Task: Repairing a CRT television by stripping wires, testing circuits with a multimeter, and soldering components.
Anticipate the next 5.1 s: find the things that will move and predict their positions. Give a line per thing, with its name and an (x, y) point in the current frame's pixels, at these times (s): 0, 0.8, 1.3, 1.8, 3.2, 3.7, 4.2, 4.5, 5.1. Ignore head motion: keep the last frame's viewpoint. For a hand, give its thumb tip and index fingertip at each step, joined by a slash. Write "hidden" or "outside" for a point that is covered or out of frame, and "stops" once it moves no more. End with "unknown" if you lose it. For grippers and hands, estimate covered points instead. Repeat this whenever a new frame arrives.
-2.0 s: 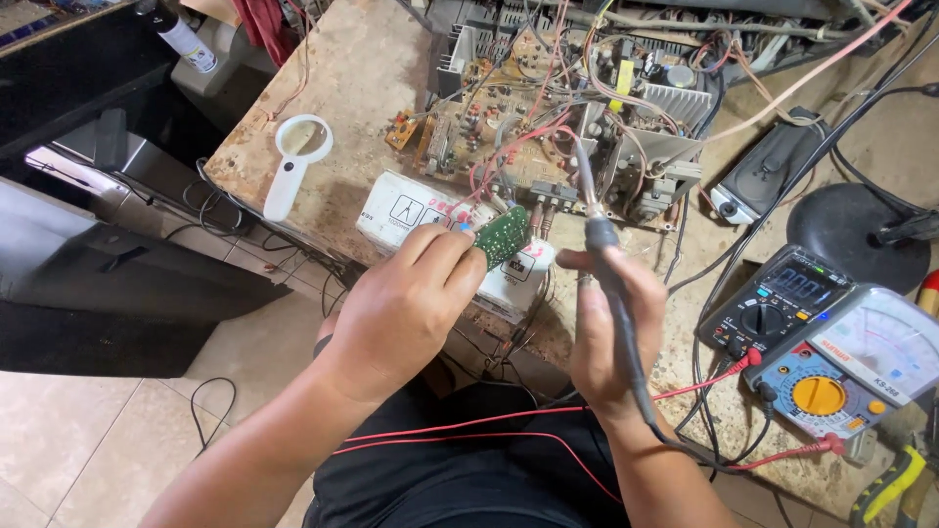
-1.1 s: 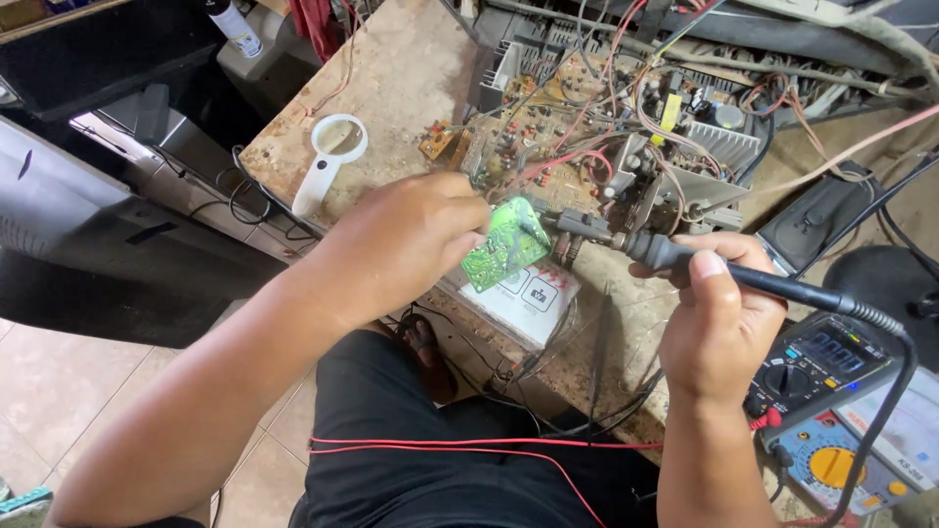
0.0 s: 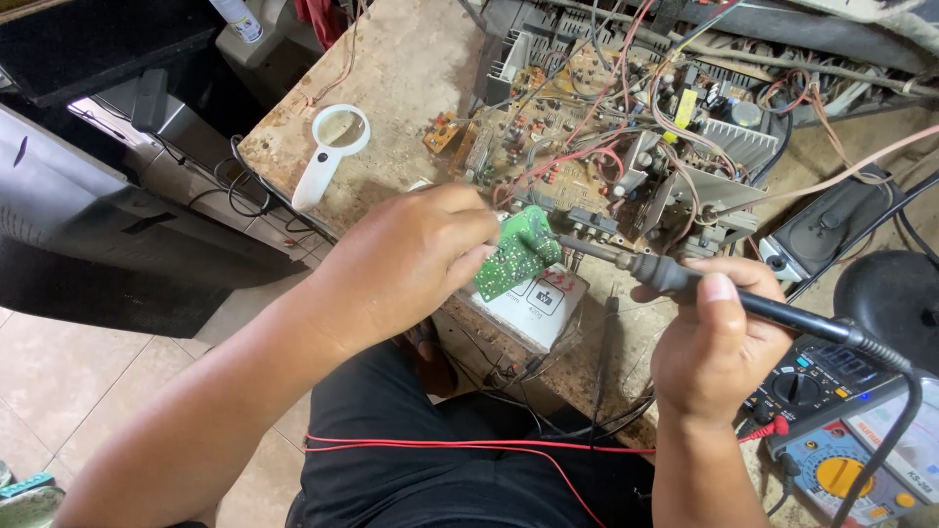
small green and brown CRT neck circuit board: (514, 252) (516, 249) (514, 249) (512, 250) (516, 252) (502, 242) stops
soldering iron: (682, 280) (627, 282) (624, 281) (656, 280) (579, 201) (588, 208) (580, 215) (577, 218) (614, 215)
left hand: (484, 250)/(477, 255) (483, 246)/(474, 258) (487, 246)/(477, 256) (484, 246)/(472, 257) (484, 246)/(488, 242) (490, 243)/(471, 234) (492, 230)/(490, 229) (484, 232)/(485, 232) (483, 241)/(484, 245)
right hand: (715, 282)/(693, 272) (646, 278)/(636, 269) (644, 278)/(633, 269) (685, 284)/(668, 273) (535, 291)/(552, 215) (508, 281)/(556, 225) (506, 283)/(551, 234) (499, 285)/(545, 239) (525, 274)/(588, 231)

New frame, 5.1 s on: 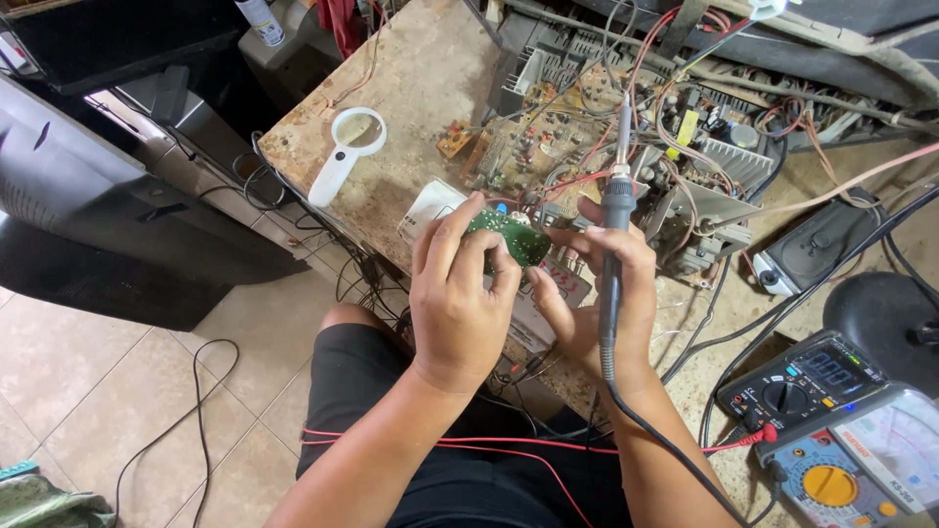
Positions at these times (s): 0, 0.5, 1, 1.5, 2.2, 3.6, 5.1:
soldering iron: (616, 220) (616, 221) (681, 253) (668, 278) (621, 288) stops
right hand: (530, 272)/(592, 233) (533, 273)/(588, 238) (678, 297)/(706, 253) (688, 303)/(687, 271) (624, 291)/(622, 274) stops

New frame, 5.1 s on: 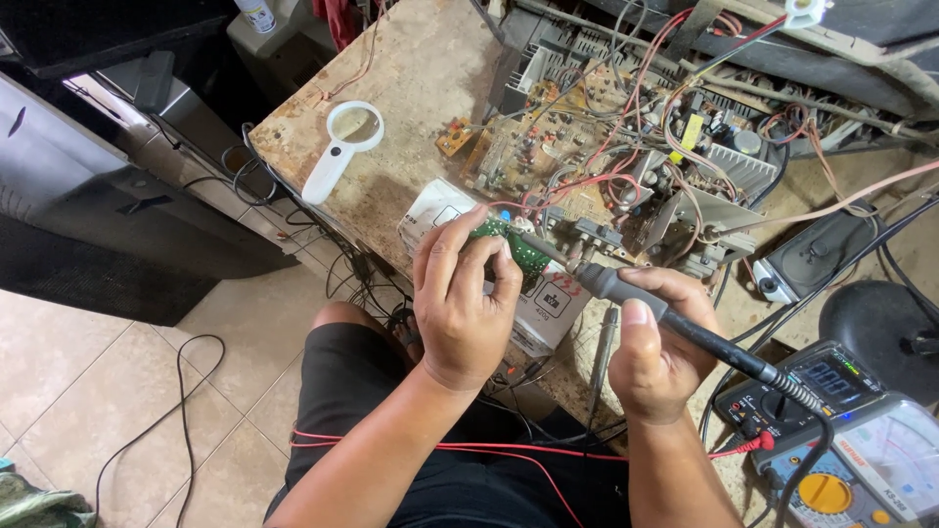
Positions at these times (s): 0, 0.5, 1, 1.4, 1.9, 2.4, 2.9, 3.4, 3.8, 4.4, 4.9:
small green and brown CRT neck circuit board: (509, 246) (510, 246) (511, 246) (511, 249) (511, 249) (515, 264) (515, 269) (515, 272) (535, 291) (572, 314) (569, 320)
soldering iron: (628, 293) (627, 292) (645, 291) (656, 287) (660, 265) (677, 270) (703, 270) (755, 339) (770, 374) (661, 334) (661, 339)
left hand: (494, 242)/(499, 244) (495, 241)/(499, 246) (494, 241)/(499, 243) (493, 242)/(498, 244) (493, 243)/(498, 245) (488, 253)/(494, 236) (486, 268)/(499, 204) (483, 287)/(505, 215) (511, 331)/(538, 290) (572, 353)/(598, 313) (592, 354)/(576, 323)
right hand: (634, 303)/(634, 279) (632, 299)/(630, 276) (654, 301)/(654, 277) (673, 301)/(675, 274) (672, 279)/(673, 250) (698, 282)/(685, 253) (723, 281)/(711, 253) (783, 369)/(776, 330) (765, 414)/(798, 379) (560, 368)/(631, 352) (553, 352)/(632, 357)

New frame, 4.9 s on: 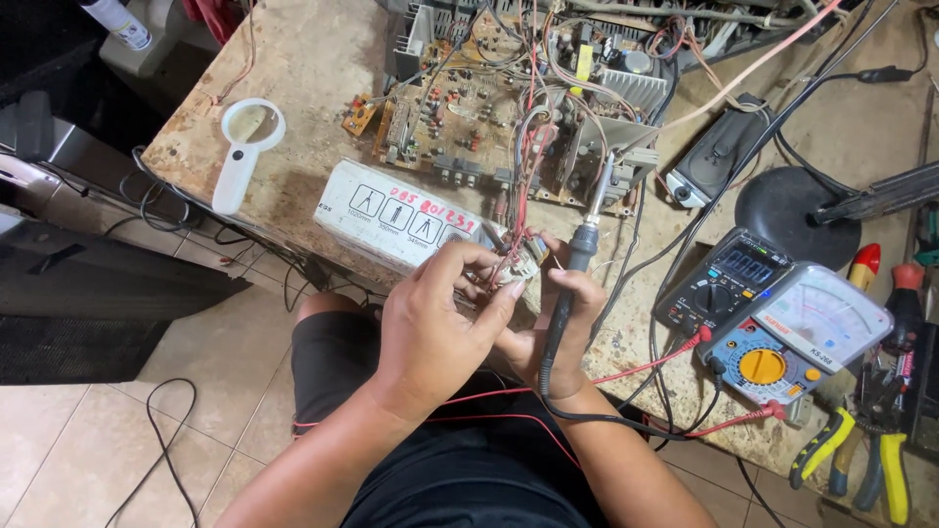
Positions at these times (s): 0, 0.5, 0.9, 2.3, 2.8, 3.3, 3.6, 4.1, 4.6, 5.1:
small green and brown CRT neck circuit board: (509, 268) (507, 269) (507, 269) hidden (418, 234) (467, 249) (467, 249) (467, 249) (460, 252) (444, 195)
soldering iron: (580, 260) (579, 259) (580, 257) outside hidden hidden hidden hidden hidden hidden
white magnifying glass: (246, 150) (246, 150) (246, 150) (246, 150) (246, 150) (246, 150) (226, 136) (547, 388) (648, 327) (692, 221)
right hand: (487, 298)/(556, 282) (486, 304)/(555, 282) (486, 300)/(554, 280) outside outside (904, 480)/outside (881, 406)/(873, 391) (483, 415)/(462, 361) (638, 354)/(619, 324) (682, 270)/(670, 227)

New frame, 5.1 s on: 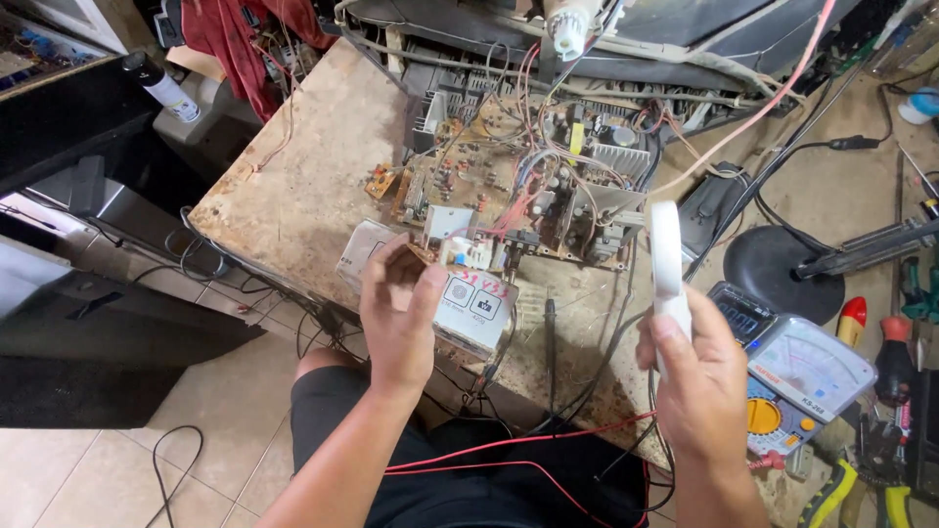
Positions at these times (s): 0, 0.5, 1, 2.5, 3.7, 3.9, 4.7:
small green and brown CRT neck circuit board: (452, 252) (455, 267) (462, 273) (459, 281) (466, 284) (466, 282) (449, 270)
white magnifying glass: (669, 279) (521, 329) (539, 359) (532, 376) (540, 378) (540, 379) (624, 385)
right hand: (662, 322)/(651, 284) (526, 362)/(552, 304) (543, 383)/(570, 322) (535, 394)/(565, 334) (540, 399)/(573, 335) (541, 397)/(573, 334) (615, 406)/(647, 370)

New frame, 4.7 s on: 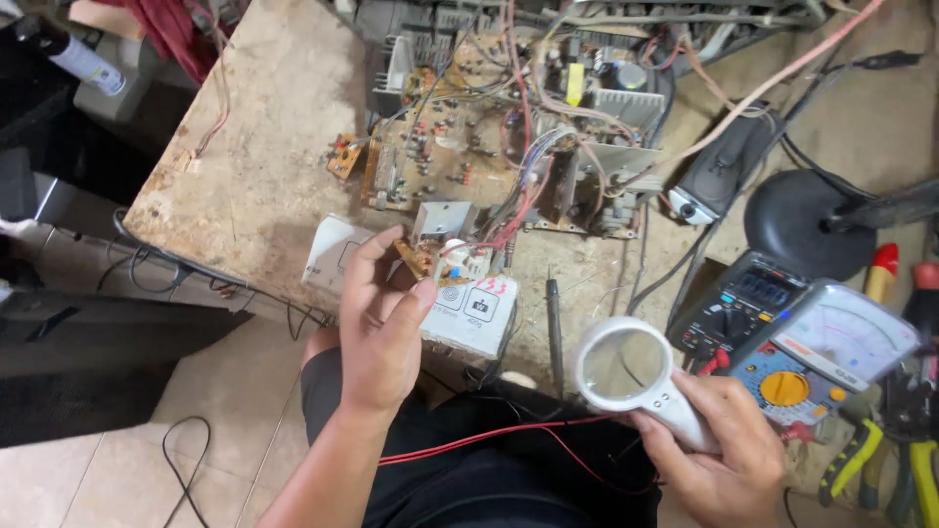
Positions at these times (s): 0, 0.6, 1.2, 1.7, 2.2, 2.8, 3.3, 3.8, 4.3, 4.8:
small green and brown CRT neck circuit board: (437, 260) (431, 252) (343, 169) (242, 233) (230, 27) outside (462, 267) (659, 195) (671, 222) (645, 142)
white magnifying glass: (646, 384) (895, 407) (887, 405) stops
left hand: (424, 285)/(399, 234) (413, 283)/(386, 241) (315, 178)/(243, 139) (202, 252)/(131, 235) outside outside (490, 296)/(349, 257) (668, 388)/(659, 323) (521, 192)/(578, 145) (521, 113)/(548, 78)
right hand: (638, 413)/(675, 372) (883, 434)/outside (801, 415)/(898, 396) (408, 364)/(445, 289) (571, 134)/(582, 127) (493, 192)/(526, 142) (474, 271)/(535, 211) (584, 264)/(697, 177) (669, 301)/(661, 148) (568, 233)/(637, 154)

